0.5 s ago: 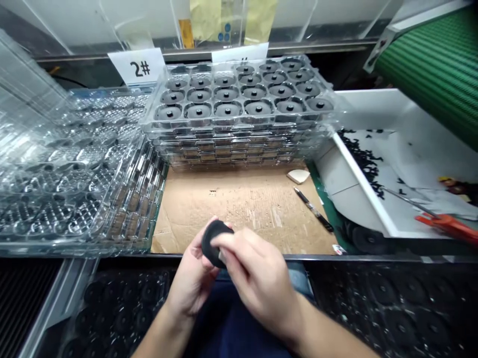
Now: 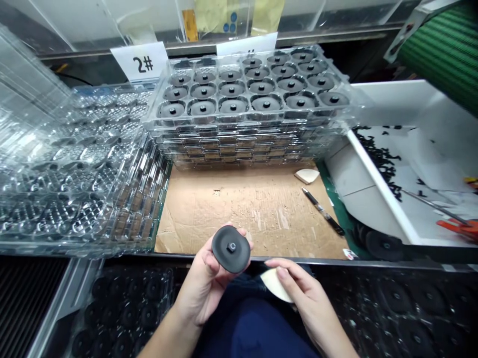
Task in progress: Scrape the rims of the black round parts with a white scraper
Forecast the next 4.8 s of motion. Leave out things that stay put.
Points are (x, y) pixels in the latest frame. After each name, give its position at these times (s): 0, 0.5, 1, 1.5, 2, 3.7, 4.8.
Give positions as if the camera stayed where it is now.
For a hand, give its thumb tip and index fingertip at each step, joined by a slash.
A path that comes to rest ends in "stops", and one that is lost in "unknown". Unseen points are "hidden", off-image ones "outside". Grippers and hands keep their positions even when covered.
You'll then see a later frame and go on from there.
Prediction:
black round part: (231, 250) (231, 260) (253, 277) (244, 287) (226, 252) hidden (236, 278)
white wedge-shaped scraper: (276, 284) (238, 286) (275, 278) (263, 256) (258, 246) (228, 280) hidden
left hand: (216, 257)/(231, 228) (238, 268)/(234, 236) (236, 295)/(247, 243) (229, 282)/(242, 241) (207, 255)/(226, 230) (248, 264)/(248, 257) (226, 268)/(238, 244)
right hand: (276, 266)/(266, 264) (233, 277)/(215, 280) (277, 275)/(258, 269) (247, 255)/(226, 257) (256, 250)/(251, 239) (249, 264)/(228, 269) (237, 266)/(212, 269)

